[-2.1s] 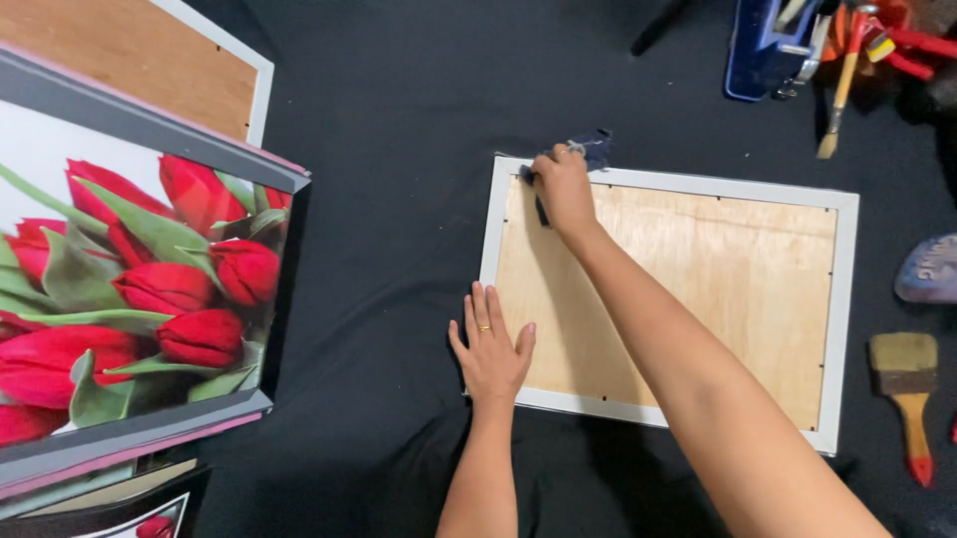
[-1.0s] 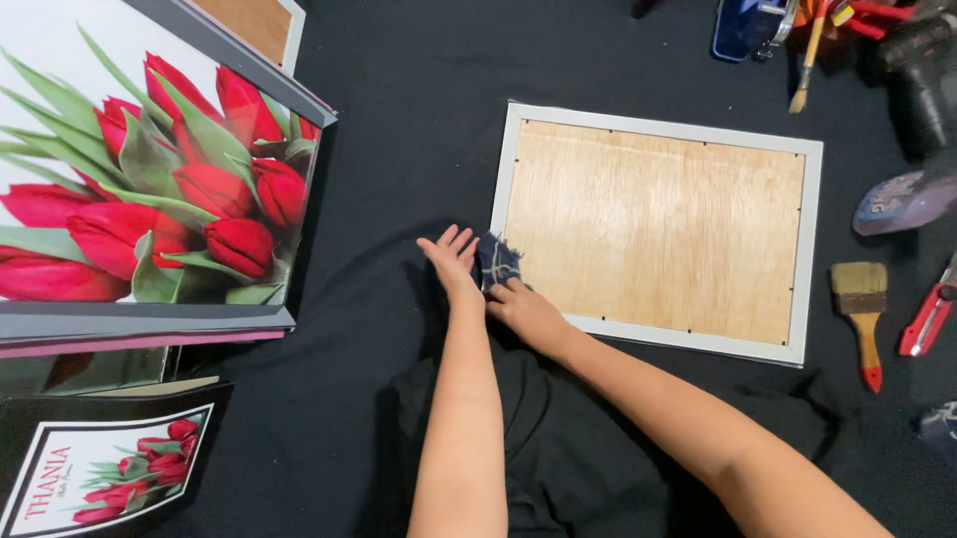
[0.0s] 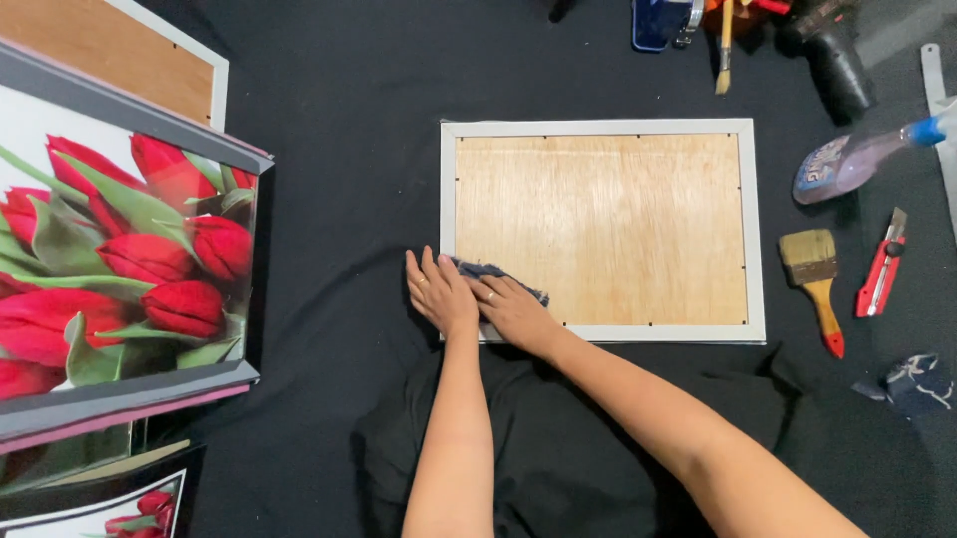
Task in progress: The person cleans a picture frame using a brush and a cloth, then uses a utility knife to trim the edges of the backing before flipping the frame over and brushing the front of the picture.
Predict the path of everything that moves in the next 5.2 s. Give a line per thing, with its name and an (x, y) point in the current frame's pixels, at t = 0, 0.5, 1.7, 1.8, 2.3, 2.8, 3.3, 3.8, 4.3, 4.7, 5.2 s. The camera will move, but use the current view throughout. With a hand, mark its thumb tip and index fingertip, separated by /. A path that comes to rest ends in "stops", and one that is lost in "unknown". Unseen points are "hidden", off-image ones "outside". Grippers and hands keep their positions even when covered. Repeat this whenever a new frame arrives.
dark blue patterned cloth: (496, 278) (665, 134) (757, 228) (757, 253) (819, 322) (849, 374) stops
red utility knife: (882, 269) (882, 269) (882, 269) (882, 269) (882, 269) (882, 269) (882, 269) (901, 261) (877, 313) (844, 276) (731, 313)
left hand: (440, 259)/(426, 249) (499, 264)/(464, 234) (499, 262)/(463, 233) (498, 261)/(463, 233) (466, 286)/(442, 260) (459, 318)/(430, 314) (465, 324)/(426, 306) (533, 344)/(508, 315) (564, 382)/(559, 322) (565, 381)/(548, 322) (571, 381)/(558, 330)
right hand: (481, 313)/(473, 304) (653, 167)/(640, 170) (738, 273)/(746, 236) (740, 304)/(744, 263) (805, 341)/(822, 326) (736, 319)/(751, 312) (778, 310)/(766, 300) (850, 291)/(862, 260) (846, 308)/(884, 307) (817, 295)/(817, 279) (718, 273)/(710, 307)

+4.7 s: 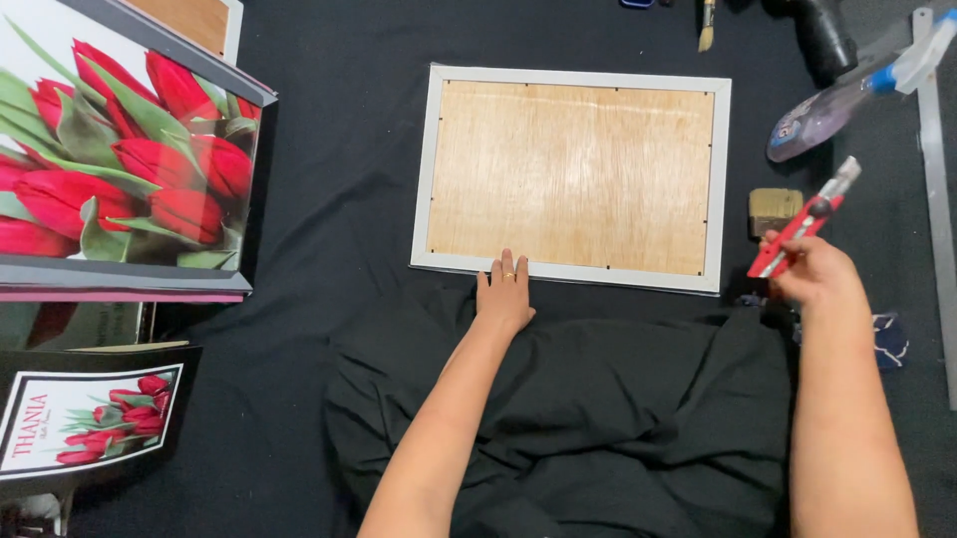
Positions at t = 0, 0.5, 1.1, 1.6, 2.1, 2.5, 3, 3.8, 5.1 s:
red utility knife: (804, 221) (687, 248) (669, 235) (672, 219) (647, 254) (643, 255) (638, 251) (656, 271) (657, 226)
left hand: (533, 312)/(522, 257) (535, 309)/(529, 263) (546, 323)/(534, 283) (554, 319)/(540, 277) (604, 284)/(608, 248) (600, 268)/(606, 258) (598, 263)/(605, 253) (601, 270)/(605, 263) (548, 328)/(532, 269)
right hand: (784, 246)/(790, 235) (684, 215)/(676, 251) (661, 216)/(663, 239) (671, 225)/(665, 215) (646, 257)/(652, 253) (639, 259)/(647, 254) (637, 257)/(641, 243) (637, 272)/(636, 272) (660, 228)/(670, 229)

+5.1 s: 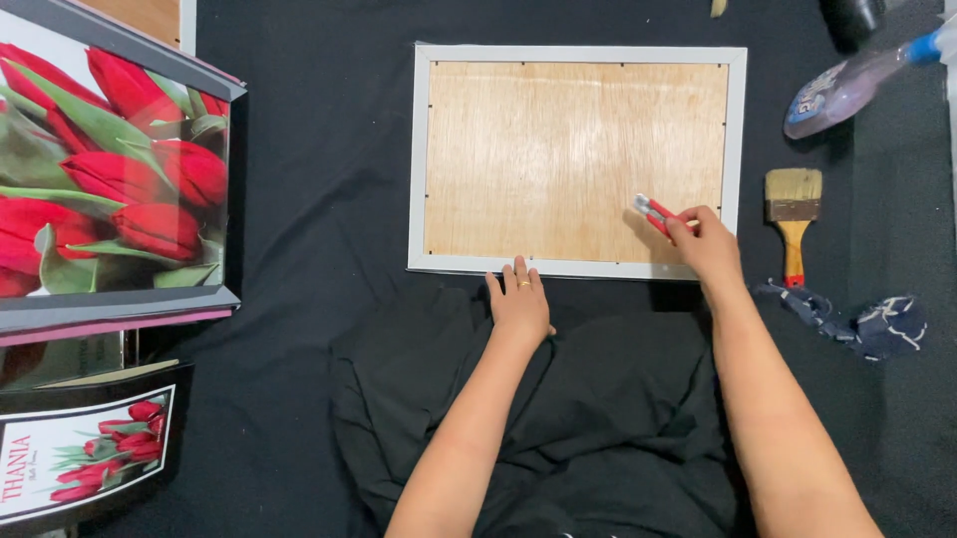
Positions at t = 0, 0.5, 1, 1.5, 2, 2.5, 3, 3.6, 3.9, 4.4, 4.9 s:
red utility knife: (662, 220) (648, 226) (640, 238) (647, 228) (638, 221) (710, 194) (792, 195) (792, 189) (791, 188) (786, 226) (786, 226)
left hand: (551, 335)/(532, 272) (555, 324)/(548, 270) (594, 296)/(605, 272) (602, 277)/(606, 245) (601, 276)/(605, 245) (594, 273)/(604, 239) (594, 280)/(604, 262) (602, 271)/(612, 259) (605, 274)/(610, 262) (580, 273)/(585, 239) (428, 236)/(400, 230)
right hand: (666, 224)/(676, 224) (651, 234)/(665, 235) (616, 273)/(643, 245) (615, 266)/(630, 242) (611, 266)/(625, 242) (647, 230)/(663, 226) (756, 216)/(785, 203) (744, 226)/(735, 218) (729, 224)/(726, 219) (713, 224)/(720, 221) (704, 223)/(731, 234)

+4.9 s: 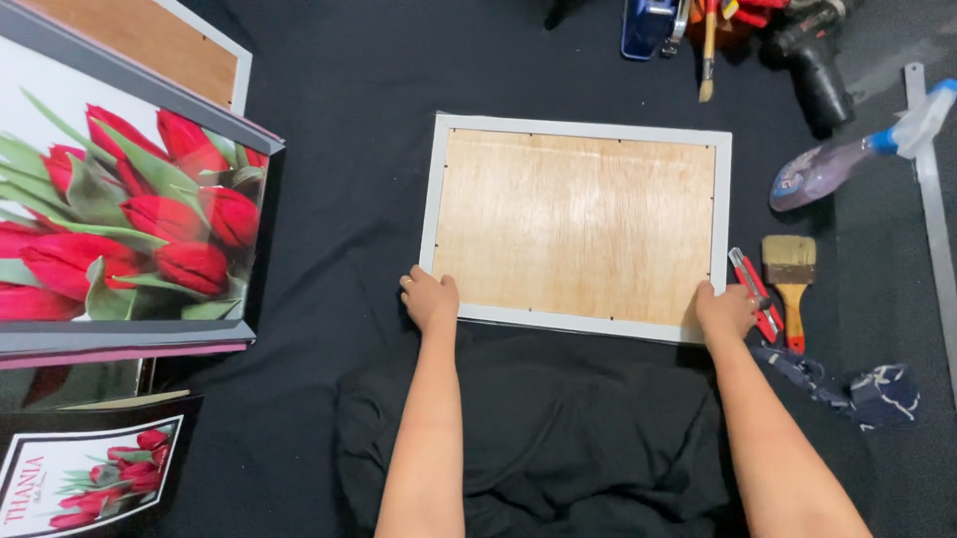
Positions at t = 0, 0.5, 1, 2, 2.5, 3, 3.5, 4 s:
picture frame with plywood back and tulip print: (577, 227) (585, 233) (599, 237) (627, 275) (630, 204) (607, 186) (582, 219) (569, 229)
left hand: (444, 280)/(418, 273) (439, 265)/(413, 263) (444, 266)/(439, 267) (356, 263)/(385, 269) (419, 210)/(396, 181) (425, 223)/(398, 205) (435, 235)/(422, 240) (435, 242)/(419, 249)
right hand: (706, 280)/(733, 292) (743, 278)/(756, 297) (662, 348)/(663, 303) (755, 314)/(725, 296) (906, 256)/outside (771, 239)/(784, 232) (725, 263)/(735, 254) (706, 279)/(723, 267)

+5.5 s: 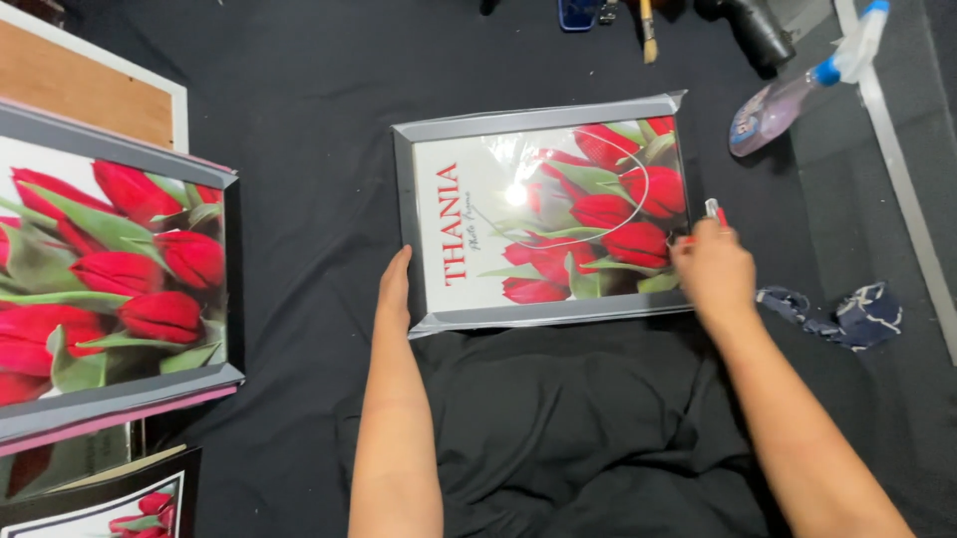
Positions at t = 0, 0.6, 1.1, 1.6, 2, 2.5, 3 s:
wide paintbrush with red-tipped wooden handle: (691, 244) (439, 284) (455, 292) (552, 215) (584, 182) (533, 165) (516, 147)
left hand: (409, 238)/(402, 249) (389, 241)/(404, 248) (390, 242)/(407, 247) (404, 244)/(403, 253) stops
right hand: (683, 242)/(701, 245) (457, 272)/(461, 273) (480, 281)/(482, 276) (582, 208)/(585, 209) (618, 166)/(627, 165) (572, 153)/(570, 145) (550, 132)/(546, 142)

